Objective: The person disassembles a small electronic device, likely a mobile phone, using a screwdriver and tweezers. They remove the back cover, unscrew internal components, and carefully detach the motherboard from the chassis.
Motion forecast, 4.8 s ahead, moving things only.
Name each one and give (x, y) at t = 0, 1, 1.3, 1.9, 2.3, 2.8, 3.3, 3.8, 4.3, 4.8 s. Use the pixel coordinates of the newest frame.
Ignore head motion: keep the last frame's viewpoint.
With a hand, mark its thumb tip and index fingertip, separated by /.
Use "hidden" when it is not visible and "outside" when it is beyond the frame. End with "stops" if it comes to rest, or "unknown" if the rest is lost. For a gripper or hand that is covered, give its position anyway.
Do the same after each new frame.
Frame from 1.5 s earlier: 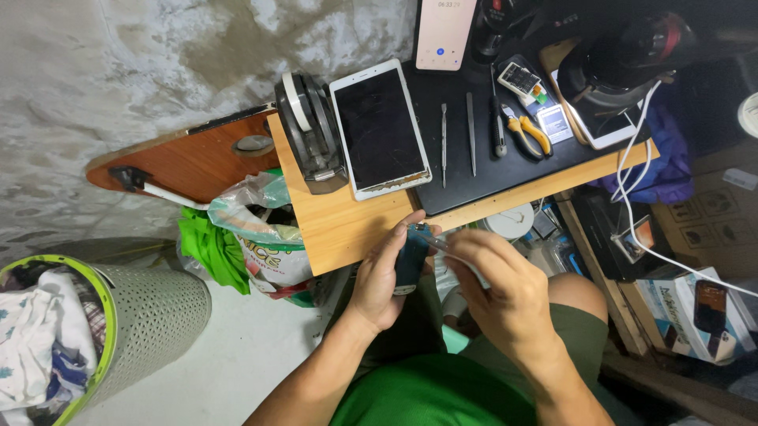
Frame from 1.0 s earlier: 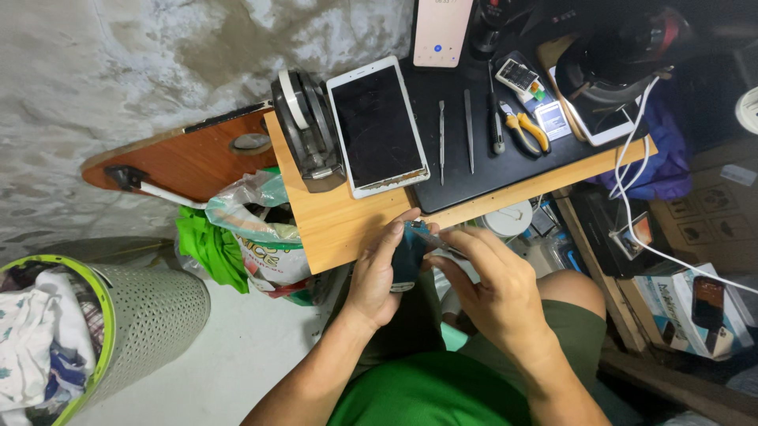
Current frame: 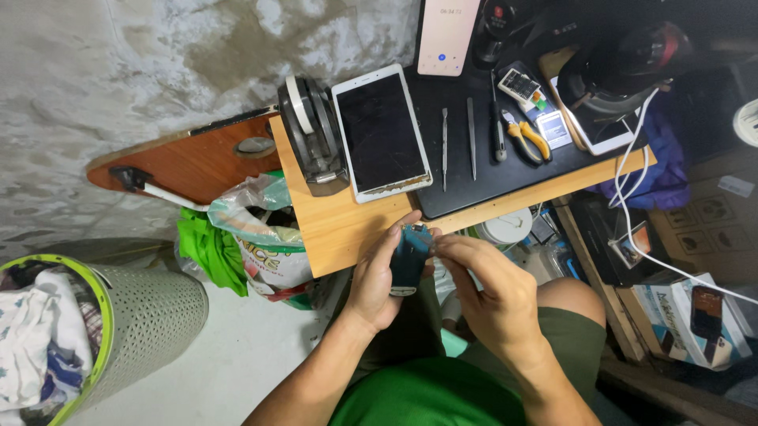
teal phone circuit board: (410, 258) (413, 280) (406, 294) (371, 266) (364, 244) (386, 234) (389, 237) (387, 239) (406, 230) (416, 223)
red-capped precision screwdriver: hidden (417, 242) (414, 265) (412, 221) (429, 229) (424, 254) (430, 253) (430, 257) (442, 251) (452, 243)
left hand: (393, 227)/(417, 213) (414, 260)/(425, 227) (408, 279)/(421, 255) (353, 242)/(373, 221) (340, 226)/(353, 200) (364, 226)/(368, 193) (366, 235)/(368, 197) (362, 235)/(369, 199) (363, 229)/(372, 196) (346, 221)/(364, 197)
right hand: (445, 257)/(443, 245) (416, 246)/(409, 229) (420, 262)/(406, 248) (415, 227)/(418, 218) (416, 230)/(413, 216) (387, 276)/(403, 235) (392, 283)/(411, 248) (394, 283)/(408, 244) (426, 267)/(420, 234) (435, 247)/(426, 246)

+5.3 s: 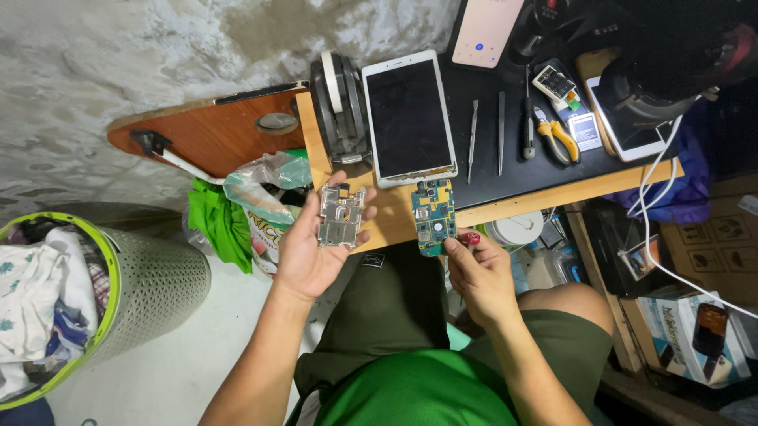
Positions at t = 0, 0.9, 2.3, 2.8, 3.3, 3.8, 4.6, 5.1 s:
teal phone circuit board: (434, 217) (437, 216) (435, 216) (434, 218) (436, 218) (436, 217) (397, 220) (391, 225)
silver metal phone chassis plate: (340, 217) (275, 185) hidden hidden hidden hidden hidden hidden
red-capped precision screwdriver: (469, 240) (455, 245) (469, 240) (482, 239) (482, 237) (481, 236) (512, 145) (485, 109)
left hand: (312, 194)/(342, 173) (263, 189)/(255, 176) (389, 224)/(394, 215) (420, 214)/(418, 217) (421, 215)/(420, 214) (423, 214)/(424, 206) (389, 198)/(401, 185) (382, 194)/(398, 191)
right hand: (451, 242)/(442, 234) (454, 242)/(448, 241) (454, 242)/(444, 238) (452, 246)/(444, 238) (452, 243)/(442, 239) (451, 244)/(441, 239) (500, 178)/(508, 156) (482, 134)/(488, 128)

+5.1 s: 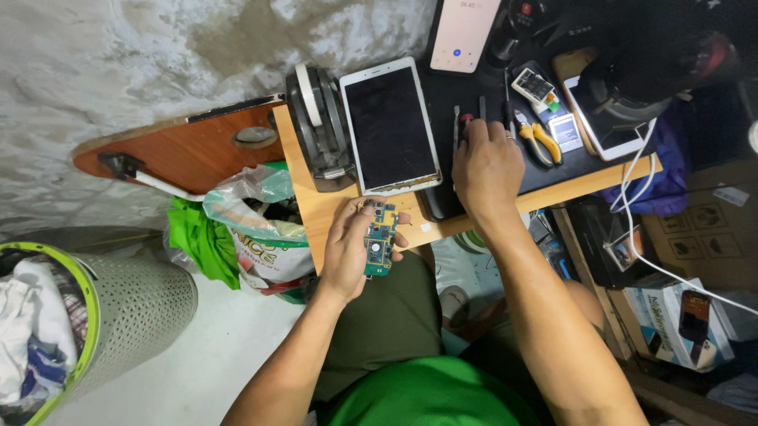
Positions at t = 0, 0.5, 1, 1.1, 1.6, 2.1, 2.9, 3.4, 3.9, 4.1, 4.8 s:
teal phone circuit board: (378, 238) (379, 238) (380, 239) (379, 237) (383, 240) (427, 272) (450, 294) stops
red-capped precision screwdriver: (465, 127) (477, 155) stops
double-ended metal pry tool: (456, 135) (457, 139) (461, 139) (475, 140) (510, 255) (528, 257) (548, 289) (547, 284) (546, 304) (546, 296) (533, 325)
left hand: (367, 207)/(383, 203) (361, 206)/(386, 203) (363, 207)/(386, 202) (363, 208)/(386, 201) (371, 213)/(389, 204) (424, 247)/(436, 236) (457, 271)/(462, 269) (470, 280)/(467, 271) (472, 286)/(464, 279) (472, 287)/(460, 283) (470, 289)/(456, 285)
right hand: (464, 141)/(469, 135) (455, 154)/(464, 154) (458, 145)/(468, 153) (476, 151)/(480, 160) (501, 262)/(498, 239) (501, 259)/(504, 246) (498, 285)/(504, 273) (498, 283)/(504, 270) (493, 289)/(500, 282) (494, 285)/(499, 276) (489, 297)/(496, 292)

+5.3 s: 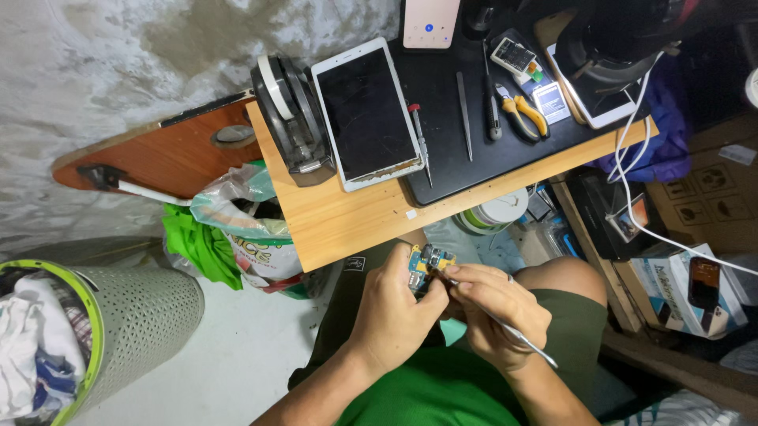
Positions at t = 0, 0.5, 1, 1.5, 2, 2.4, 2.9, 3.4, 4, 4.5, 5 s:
double-ended metal pry tool: (497, 319) (512, 283) (513, 281) (507, 309) (508, 303) (512, 285) (503, 290) (497, 315) (489, 315) (470, 326) (495, 312)
left hand: (442, 278)/(424, 273) (438, 279)/(435, 273) (442, 277)/(440, 275) (442, 276)/(437, 272) (441, 277)/(429, 276) (439, 279)/(431, 272) (436, 272)/(430, 266) (428, 261)/(428, 258) (435, 268)/(432, 266) stops
right hand: (459, 283)/(466, 280) (476, 277)/(480, 268) (479, 275)/(483, 266) (469, 281)/(475, 276) (467, 280)/(476, 273) (474, 277)/(474, 270) (469, 273)/(473, 266) (455, 275)/(479, 276) (449, 277)/(473, 277) (441, 275)/(456, 281) (457, 271)/(470, 276)

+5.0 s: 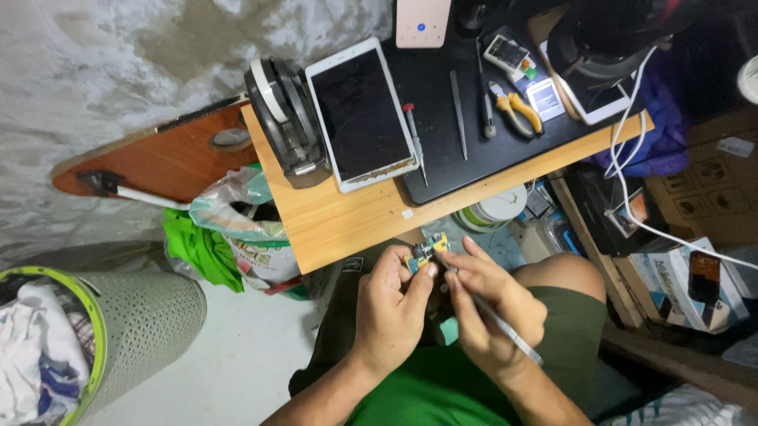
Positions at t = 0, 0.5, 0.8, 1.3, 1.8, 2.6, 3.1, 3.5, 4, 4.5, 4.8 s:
teal phone circuit board: (435, 278) (440, 278) (440, 278) (443, 275) (444, 270) (448, 268) (452, 271) (452, 267) (450, 274) (446, 268) (447, 276)
double-ended metal pry tool: (490, 311) (504, 300) (507, 298) (498, 311) (492, 315) (484, 325) (502, 318) (491, 327) (500, 319) (481, 324) (501, 307)
left hand: (433, 265)/(426, 268) (436, 264)/(430, 264) (435, 263)/(434, 260) (441, 261)/(447, 250) (445, 261)/(446, 252) (451, 261)/(451, 263) (450, 262)/(450, 262) (456, 261)/(454, 259) (448, 263)/(450, 261) (448, 258)/(446, 260) (446, 259)/(444, 259)
right hand: (453, 270)/(465, 275) (463, 269)/(474, 271) (463, 267)/(475, 267) (461, 273)/(477, 276) (457, 274)/(472, 279) (453, 276)/(468, 284) (469, 273)/(482, 279) (461, 277)/(479, 288) (467, 276)/(483, 282) (451, 276)/(465, 284) (466, 268)/(480, 275)

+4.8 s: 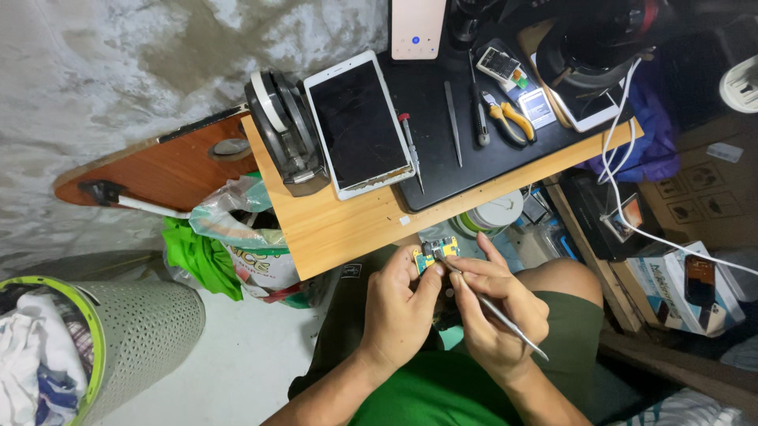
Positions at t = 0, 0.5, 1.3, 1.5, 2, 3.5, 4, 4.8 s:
double-ended metal pry tool: (494, 310) (493, 304) (499, 297) (496, 295) (501, 293) (490, 304) (502, 292) (507, 286)

